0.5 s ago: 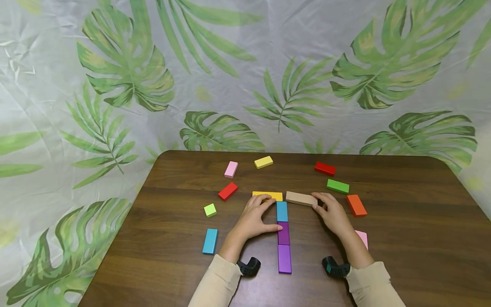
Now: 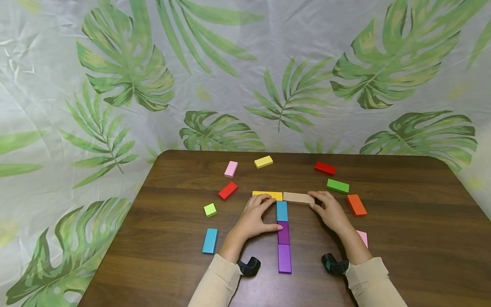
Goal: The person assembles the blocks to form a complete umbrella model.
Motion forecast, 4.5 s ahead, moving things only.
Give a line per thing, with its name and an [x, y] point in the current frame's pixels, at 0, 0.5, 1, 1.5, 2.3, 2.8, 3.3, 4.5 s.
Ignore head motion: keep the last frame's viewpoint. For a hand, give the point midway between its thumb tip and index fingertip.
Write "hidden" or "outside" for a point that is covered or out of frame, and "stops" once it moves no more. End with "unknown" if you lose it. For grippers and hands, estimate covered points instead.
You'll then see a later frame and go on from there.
right hand: [311, 198] [311, 198] [310, 198] [310, 198] [310, 198] [310, 198] [311, 196] [346, 191]

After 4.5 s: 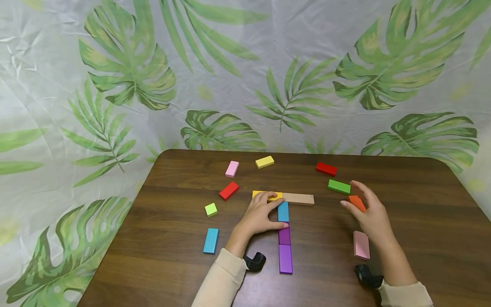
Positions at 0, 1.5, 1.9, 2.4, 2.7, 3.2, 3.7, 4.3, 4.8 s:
orange block: [357, 204] [357, 206] [357, 205] [357, 206] [358, 205] [353, 202] [344, 196] [328, 191] [324, 195]
right hand: [348, 191] [362, 204] [360, 204] [359, 205] [360, 204] [357, 202] [346, 196] [331, 190] [327, 193]

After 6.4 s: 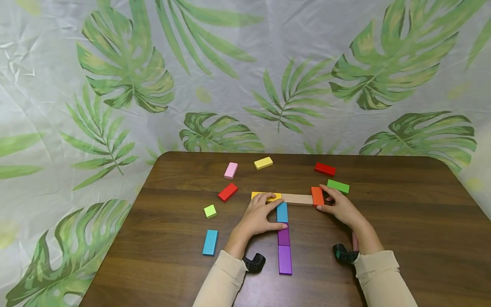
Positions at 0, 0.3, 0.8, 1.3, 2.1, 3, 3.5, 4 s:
green rectangular block: [338, 186] [338, 186] [338, 186] [338, 186] [338, 187] [338, 189] [336, 185] [330, 177]
right hand: [320, 194] [320, 194] [323, 190] [333, 183] [343, 186] [344, 192] [342, 189] [336, 182]

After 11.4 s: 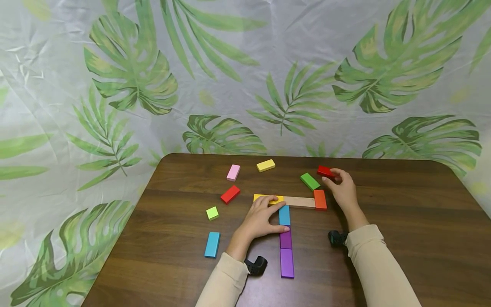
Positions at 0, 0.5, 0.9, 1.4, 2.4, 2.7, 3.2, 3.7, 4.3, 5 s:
dark red block: [327, 172] [327, 172] [328, 173] [326, 173] [324, 169] [317, 166] [307, 165] [300, 167] [295, 169] [293, 171]
right hand: [329, 173] [335, 172] [334, 174] [333, 176] [331, 172] [326, 169] [315, 167] [308, 168] [303, 170] [301, 170]

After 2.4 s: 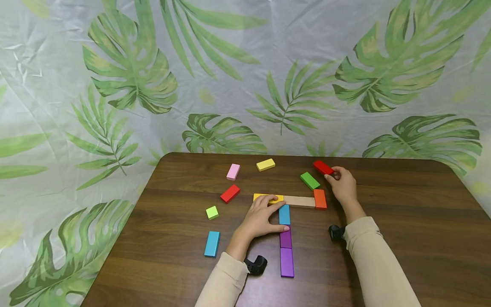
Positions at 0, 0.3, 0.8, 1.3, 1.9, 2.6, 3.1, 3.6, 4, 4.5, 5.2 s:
dark red block: [324, 168] [317, 165] [307, 165] [299, 166] [295, 168] stops
right hand: [331, 171] [326, 169] [315, 167] [308, 168] [303, 169] [301, 169] [301, 170] [302, 169] [302, 169] [303, 168] [309, 172]

